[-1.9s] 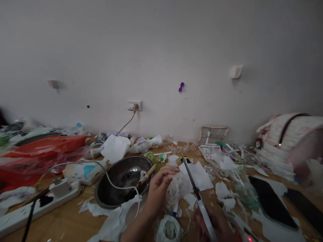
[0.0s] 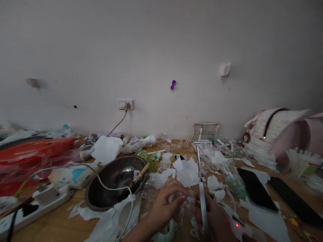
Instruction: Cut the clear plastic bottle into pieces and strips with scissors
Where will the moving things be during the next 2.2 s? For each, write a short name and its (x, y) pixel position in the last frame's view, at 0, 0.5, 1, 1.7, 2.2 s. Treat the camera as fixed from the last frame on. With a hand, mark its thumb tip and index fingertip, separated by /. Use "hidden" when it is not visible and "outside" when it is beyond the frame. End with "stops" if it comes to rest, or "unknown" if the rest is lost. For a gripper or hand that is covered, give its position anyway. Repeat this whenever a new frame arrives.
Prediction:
large metal scissors: (201, 185) (206, 185) (212, 186) (219, 187) (219, 187)
clear plastic bottle: (186, 206) (185, 206) (184, 199) (187, 201) (189, 202)
left hand: (187, 195)/(189, 200) (186, 188)/(184, 195) (181, 183)/(181, 183) (180, 193)/(186, 196) (168, 180)/(171, 182)
right hand: (191, 207)/(191, 196) (190, 202)/(192, 194) (193, 202)/(199, 203) (193, 202)/(203, 202) (193, 203)/(204, 203)

